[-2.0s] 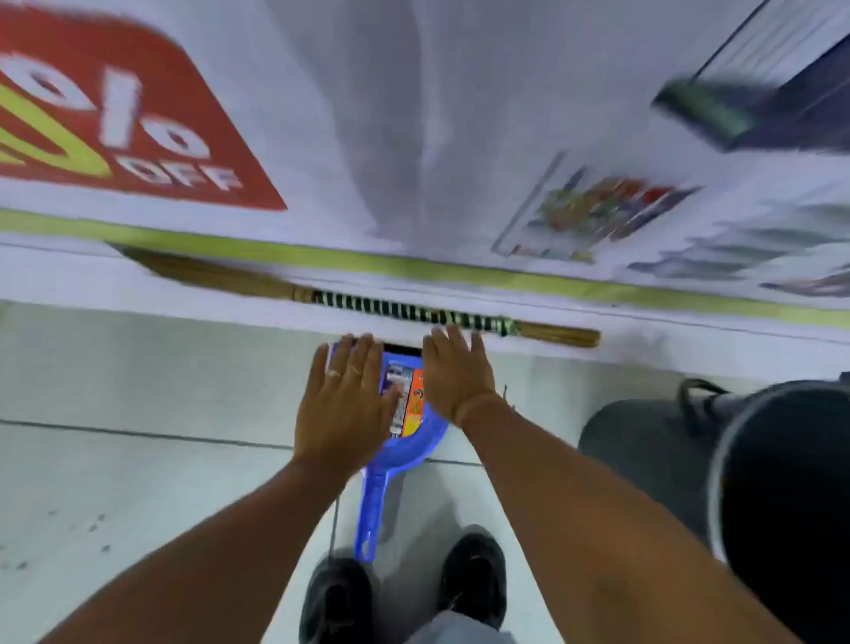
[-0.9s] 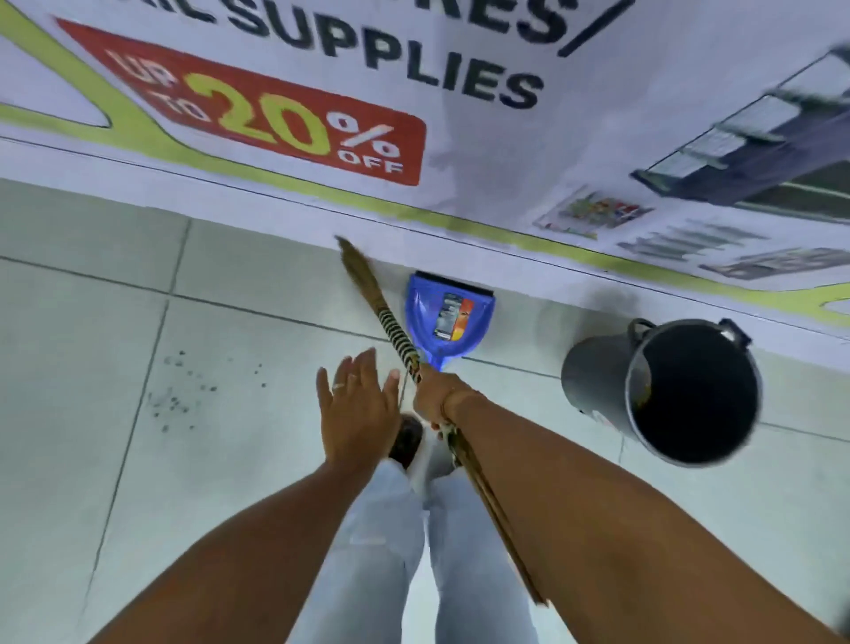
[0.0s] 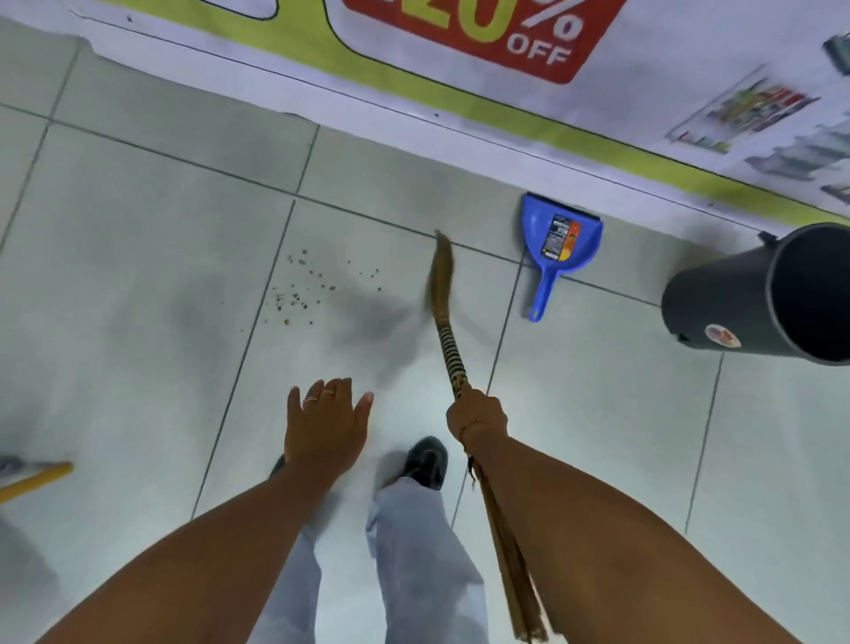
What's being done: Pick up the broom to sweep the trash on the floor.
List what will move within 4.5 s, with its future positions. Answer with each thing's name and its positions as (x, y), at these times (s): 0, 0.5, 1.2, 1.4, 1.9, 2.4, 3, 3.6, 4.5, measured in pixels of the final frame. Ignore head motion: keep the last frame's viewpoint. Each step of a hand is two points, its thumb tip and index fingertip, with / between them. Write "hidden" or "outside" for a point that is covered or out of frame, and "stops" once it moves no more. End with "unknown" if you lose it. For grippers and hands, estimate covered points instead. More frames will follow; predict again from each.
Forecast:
straw broom with striped handle: (456, 372) (317, 381) (266, 462) (229, 472) (198, 434) (140, 482) (220, 445) (181, 490) (257, 447)
left hand: (368, 399)/(343, 399) (243, 427)/(229, 418) (170, 452)/(165, 425) (167, 460)/(165, 433) (113, 458)/(98, 434) (94, 489)/(87, 467) (125, 491)/(120, 469) (111, 500)/(101, 475) (188, 476)/(174, 455)
right hand: (458, 398)/(464, 388) (334, 403)/(345, 398) (296, 488)/(315, 468) (255, 491)/(269, 492) (224, 467)/(252, 440) (193, 501)/(212, 481) (254, 458)/(271, 451) (233, 515)/(247, 486) (310, 494)/(314, 453)

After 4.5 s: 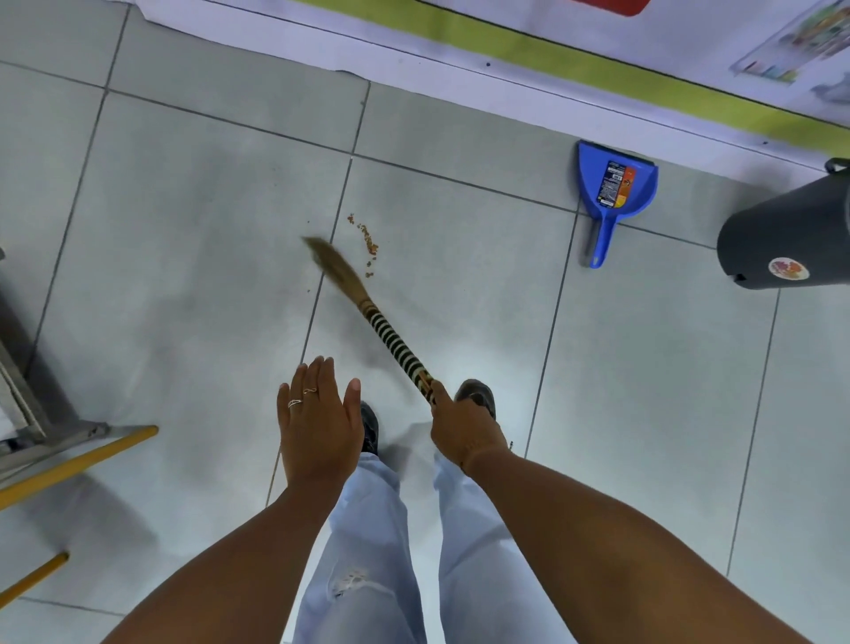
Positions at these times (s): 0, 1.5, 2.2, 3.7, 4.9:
straw broom with striped handle: (408, 360) (281, 299) (186, 273) (234, 225) (442, 228)
left hand: (352, 385)/(325, 373) (182, 285)/(166, 270) (128, 302)/(110, 288) (130, 298)/(119, 290) (310, 211)/(289, 202)
right hand: (443, 412)/(436, 378) (276, 322)/(285, 332) (197, 298)/(212, 303) (245, 259)/(226, 257) (458, 249)/(460, 255)

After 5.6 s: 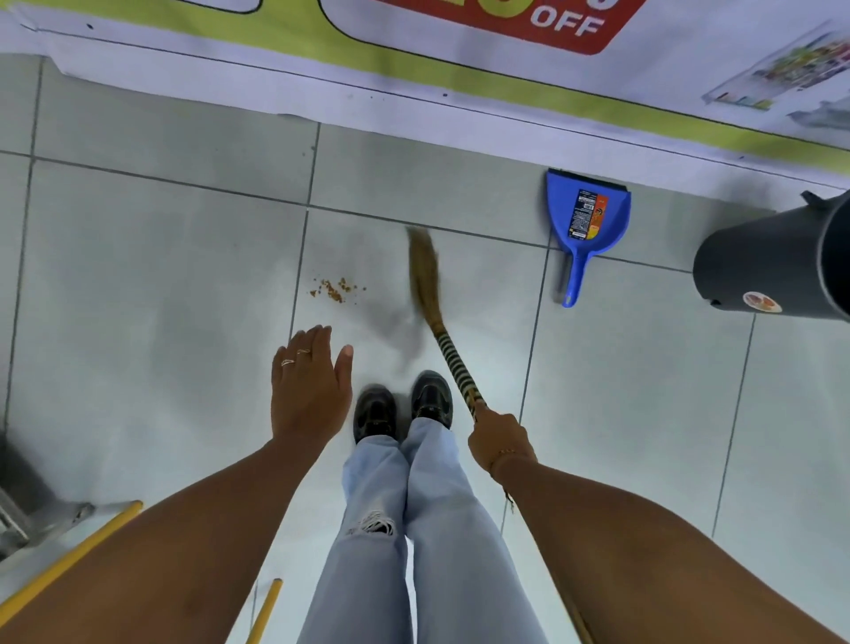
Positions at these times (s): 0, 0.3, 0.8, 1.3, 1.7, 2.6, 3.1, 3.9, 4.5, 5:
straw broom with striped handle: (465, 382) (408, 391) (388, 293) (387, 163) (400, 183) (384, 213) (309, 125) (380, 187) (367, 182) (377, 243)
left hand: (339, 352)/(320, 339) (295, 372)/(277, 357) (290, 348)/(270, 334) (301, 272)/(280, 272) (321, 253)/(300, 254) (312, 336)/(292, 336) (288, 260)/(276, 270) (334, 271)/(314, 269) (343, 308)/(320, 305) (307, 337)/(287, 334)
right hand: (478, 424)/(474, 405) (422, 427)/(422, 414) (422, 342)/(417, 308) (411, 187)/(409, 182) (443, 204)/(428, 195) (452, 253)/(426, 224) (351, 139)/(347, 135) (425, 182)/(408, 179) (431, 196)/(406, 182) (434, 234)/(414, 231)

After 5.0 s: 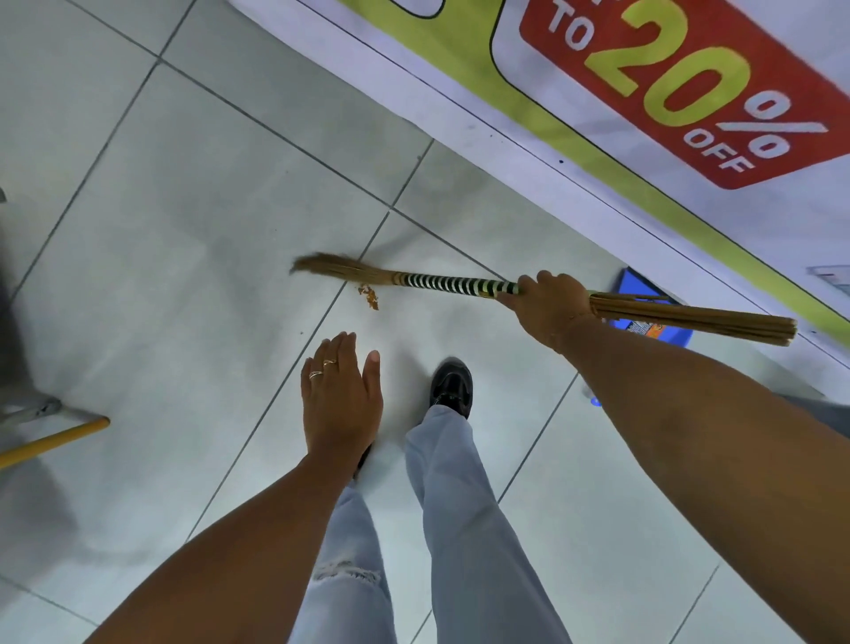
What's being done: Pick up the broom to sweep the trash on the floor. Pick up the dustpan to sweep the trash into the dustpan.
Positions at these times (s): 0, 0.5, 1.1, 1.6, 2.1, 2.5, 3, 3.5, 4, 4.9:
straw broom with striped handle: (462, 285) (287, 340) (229, 433) (277, 474) (569, 528) (759, 519) (708, 451) (670, 455) (735, 485) (443, 480)
blue plastic dustpan: (647, 319) (647, 319) (647, 319) (647, 319) (647, 319) (647, 319) (642, 322) (612, 315) (629, 355) (327, 358)
left hand: (369, 358)/(346, 343) (205, 410)/(201, 385) (83, 440)/(77, 415) (175, 485)/(168, 451) (488, 531)/(468, 485) (683, 495)/(664, 451) (655, 414)/(638, 386) (610, 383)/(600, 369) (647, 464)/(623, 426) (250, 463)/(245, 414)
right hand: (523, 303)/(502, 289) (300, 388)/(302, 371) (224, 460)/(218, 462) (284, 540)/(283, 514) (570, 630)/(581, 609) (734, 590)/(723, 590) (699, 476)/(691, 480) (660, 471)/(651, 479) (726, 517)/(706, 515) (429, 467)/(441, 471)

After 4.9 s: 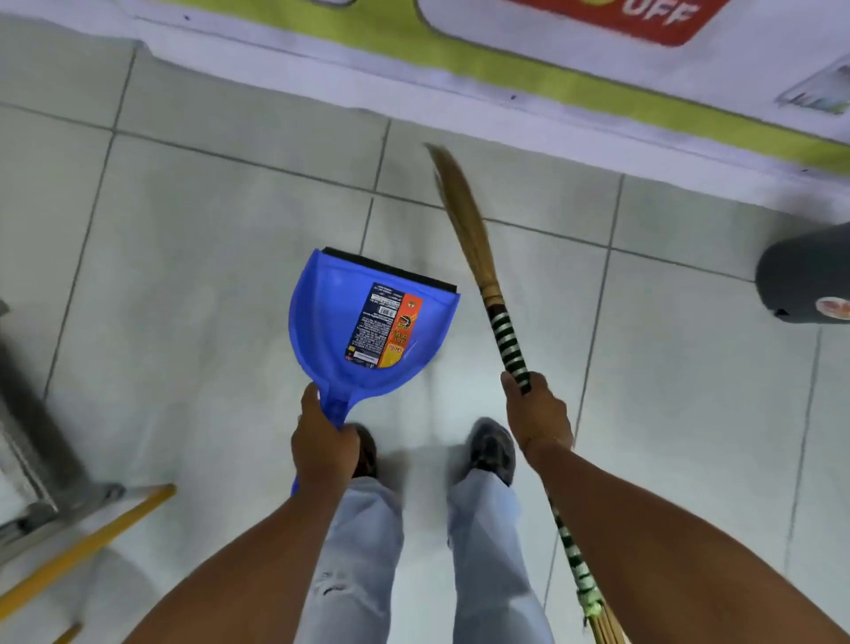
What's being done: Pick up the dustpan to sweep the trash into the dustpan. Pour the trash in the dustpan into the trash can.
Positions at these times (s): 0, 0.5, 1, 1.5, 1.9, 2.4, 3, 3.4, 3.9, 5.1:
straw broom with striped handle: (525, 385) (455, 376) (460, 370) (474, 371) (475, 382) (462, 387) (450, 391) (463, 416) (516, 416) outside
blue plastic dustpan: (368, 329) (332, 362) (343, 337) (328, 331) (329, 327) (307, 356) (290, 370) (291, 348) (327, 285) outside
small pile of brown crumbs: (374, 281) (374, 281) (374, 281) (374, 281) (337, 330) (313, 357) (297, 371) (292, 348) (329, 283) outside
left hand: (338, 429)/(316, 388) (309, 412)/(296, 402) (320, 396)/(303, 371) (292, 380)/(278, 356) (296, 384)/(281, 354) (270, 413)/(256, 381) (260, 435)/(242, 403) (260, 427)/(249, 408) (286, 395)/(271, 369) outside
right hand: (508, 375)/(518, 382) (441, 359)/(453, 354) (440, 341)/(455, 340) (461, 365)/(465, 357) (464, 374)/(463, 357) (451, 383)/(447, 369) (439, 390)/(434, 377) (447, 404)/(451, 384) (504, 396)/(511, 394) outside

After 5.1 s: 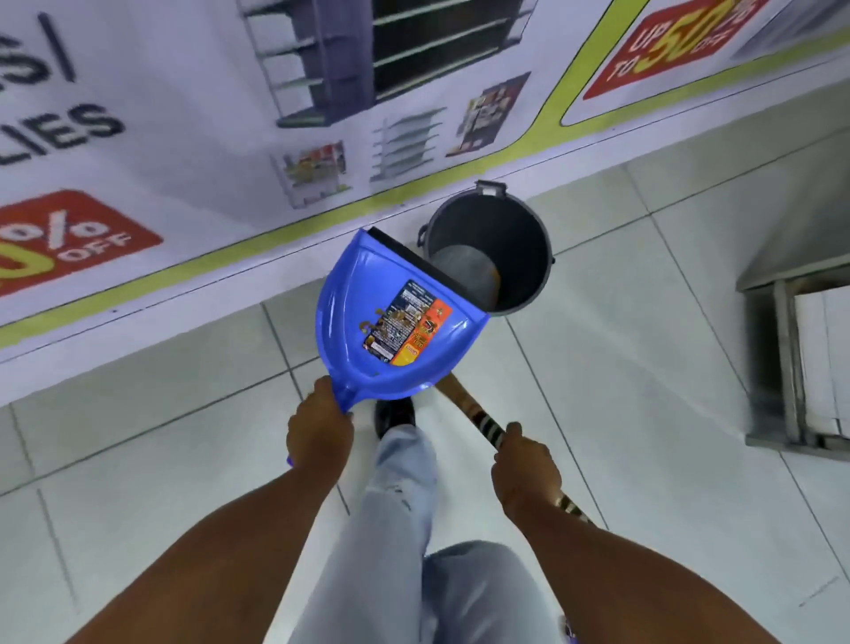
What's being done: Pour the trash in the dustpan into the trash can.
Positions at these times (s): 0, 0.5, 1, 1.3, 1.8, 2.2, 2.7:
straw broom with striped handle: (521, 458) (573, 375) (602, 333) (598, 323) (490, 329) (287, 319) (243, 266)
blue plastic dustpan: (394, 321) (471, 251) (500, 229) (502, 238) (364, 241) (144, 278) (191, 312)
small pile of brown crumbs: (394, 323) (465, 262) hidden hidden hidden hidden hidden
left hand: (355, 400)/(336, 378) (440, 294)/(432, 283) (488, 253)/(481, 247) (485, 256)/(474, 239) (327, 337)/(311, 307) (144, 391)/(119, 371) (202, 382)/(184, 375)
right hand: (511, 441)/(512, 422) (530, 358)/(527, 356) (563, 322)/(556, 326) (556, 321)/(551, 325) (457, 341)/(436, 333) (315, 309)/(312, 304) (271, 255)/(269, 256)

